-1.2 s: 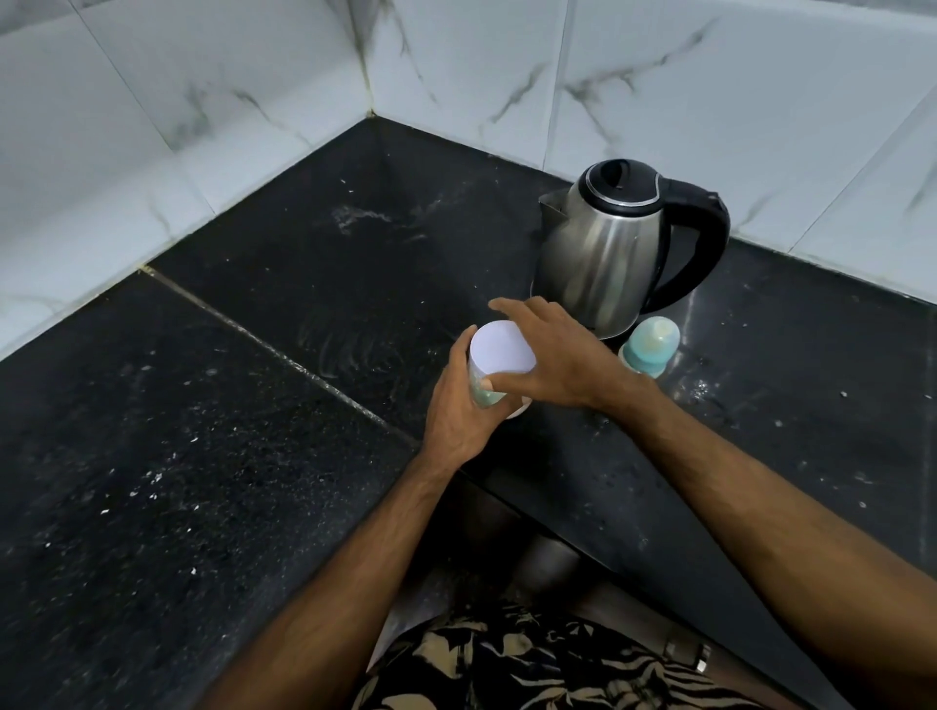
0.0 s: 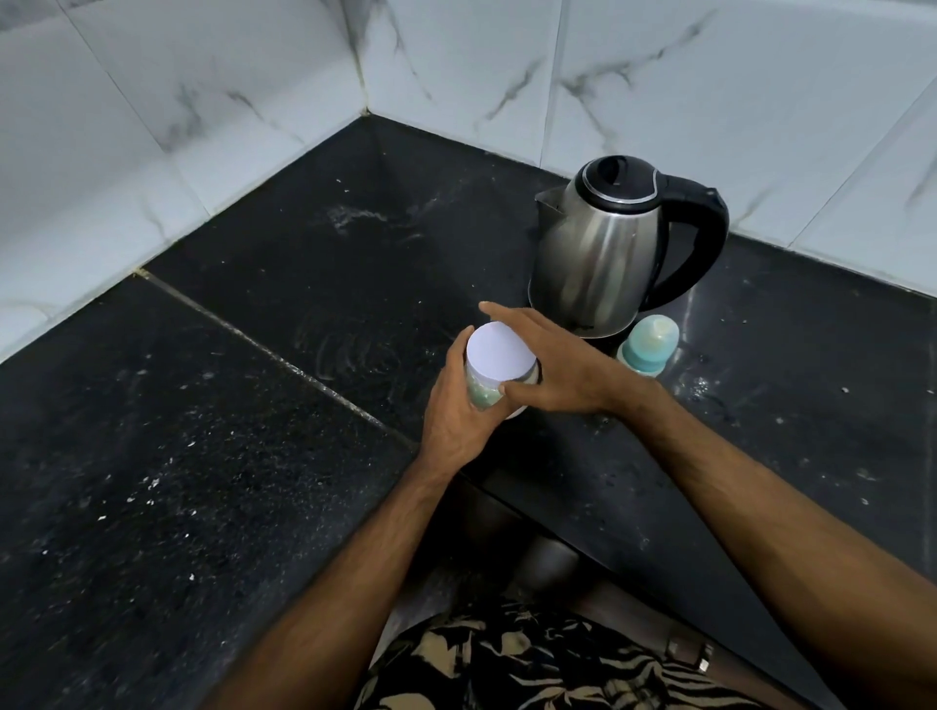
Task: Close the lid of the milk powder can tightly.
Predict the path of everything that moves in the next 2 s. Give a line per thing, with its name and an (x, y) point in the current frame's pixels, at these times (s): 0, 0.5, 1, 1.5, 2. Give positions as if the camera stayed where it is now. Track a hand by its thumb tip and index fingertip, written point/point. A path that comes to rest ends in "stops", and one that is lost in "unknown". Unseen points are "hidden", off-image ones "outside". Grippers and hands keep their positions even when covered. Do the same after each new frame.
right hand: (498, 393)/(484, 305) (496, 390)/(484, 311) (494, 391)/(492, 304) (490, 390)/(503, 307) (484, 392)/(505, 303)

